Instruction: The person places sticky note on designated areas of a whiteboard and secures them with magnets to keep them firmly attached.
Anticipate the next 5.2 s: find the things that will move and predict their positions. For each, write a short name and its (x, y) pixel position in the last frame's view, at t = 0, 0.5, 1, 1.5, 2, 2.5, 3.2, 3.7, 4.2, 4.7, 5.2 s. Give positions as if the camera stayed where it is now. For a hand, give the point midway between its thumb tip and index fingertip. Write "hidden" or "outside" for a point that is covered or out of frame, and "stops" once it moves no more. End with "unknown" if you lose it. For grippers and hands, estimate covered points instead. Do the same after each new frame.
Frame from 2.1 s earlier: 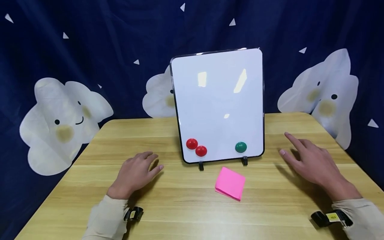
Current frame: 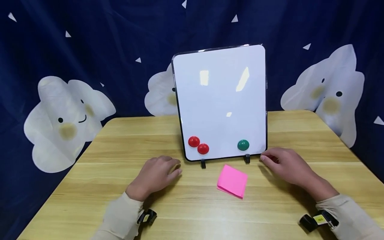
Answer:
pink sticky note sheet: (233, 180) (233, 180) (233, 180) (233, 180) (232, 180) (233, 179) (235, 176) (236, 176) (238, 175) (238, 175) (234, 167)
pink sticky note pad: (232, 181) (232, 181) (232, 181) (232, 181) (232, 181) (233, 181) (235, 177) (236, 177) (238, 176) (238, 177) (233, 172)
left hand: (178, 169) (192, 175) (205, 176) (209, 179) (209, 179) stops
right hand: (261, 159) (251, 160) (247, 161) (242, 166) (237, 175) (237, 177) (239, 173) (237, 171) (241, 171) (245, 171) (244, 170)

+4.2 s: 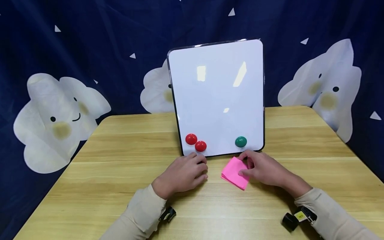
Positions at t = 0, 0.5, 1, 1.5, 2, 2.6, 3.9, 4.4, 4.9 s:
pink sticky note sheet: (236, 172) (236, 172) (232, 164) (236, 161) (238, 157) (239, 154) (245, 140) (244, 137) (247, 131)
pink sticky note pad: (236, 173) (236, 174) (231, 170) stops
right hand: (239, 168) (242, 168) (242, 167) (243, 167) (242, 166) (245, 162) (251, 151) (251, 149) (253, 143)

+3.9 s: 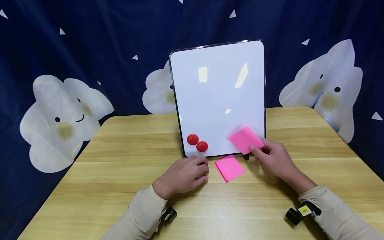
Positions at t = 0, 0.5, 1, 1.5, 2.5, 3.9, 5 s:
pink sticky note sheet: (246, 140) (245, 137) (248, 131) (250, 125) (251, 118) (251, 109) (255, 106)
right hand: (252, 151) (252, 149) (254, 143) (255, 136) (256, 126) (259, 113) (265, 104)

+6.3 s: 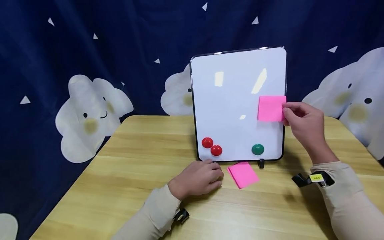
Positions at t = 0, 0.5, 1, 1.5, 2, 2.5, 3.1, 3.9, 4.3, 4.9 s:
left hand: (219, 183) (220, 183) (220, 181) (221, 181) (221, 181) (221, 181) (227, 175) (242, 157) (252, 152) (256, 150)

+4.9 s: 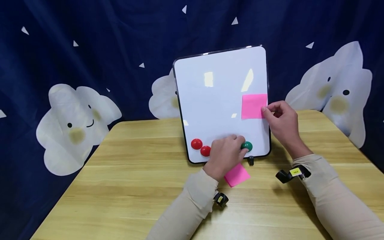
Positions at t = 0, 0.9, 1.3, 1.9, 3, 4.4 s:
green round magnet: (247, 147) (247, 146) (247, 147) (247, 147) (249, 148) (249, 130)
left hand: (244, 148) (244, 149) (243, 149) (244, 149) (246, 151) (246, 134)

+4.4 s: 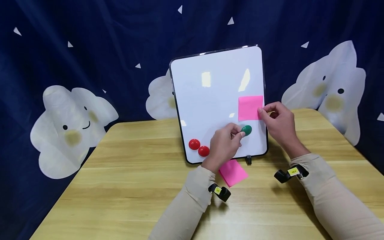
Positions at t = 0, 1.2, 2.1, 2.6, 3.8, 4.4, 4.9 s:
green round magnet: (246, 130) (249, 115) (252, 110) (251, 109) stops
left hand: (243, 134) (246, 117) (249, 113) (250, 112) (248, 111) stops

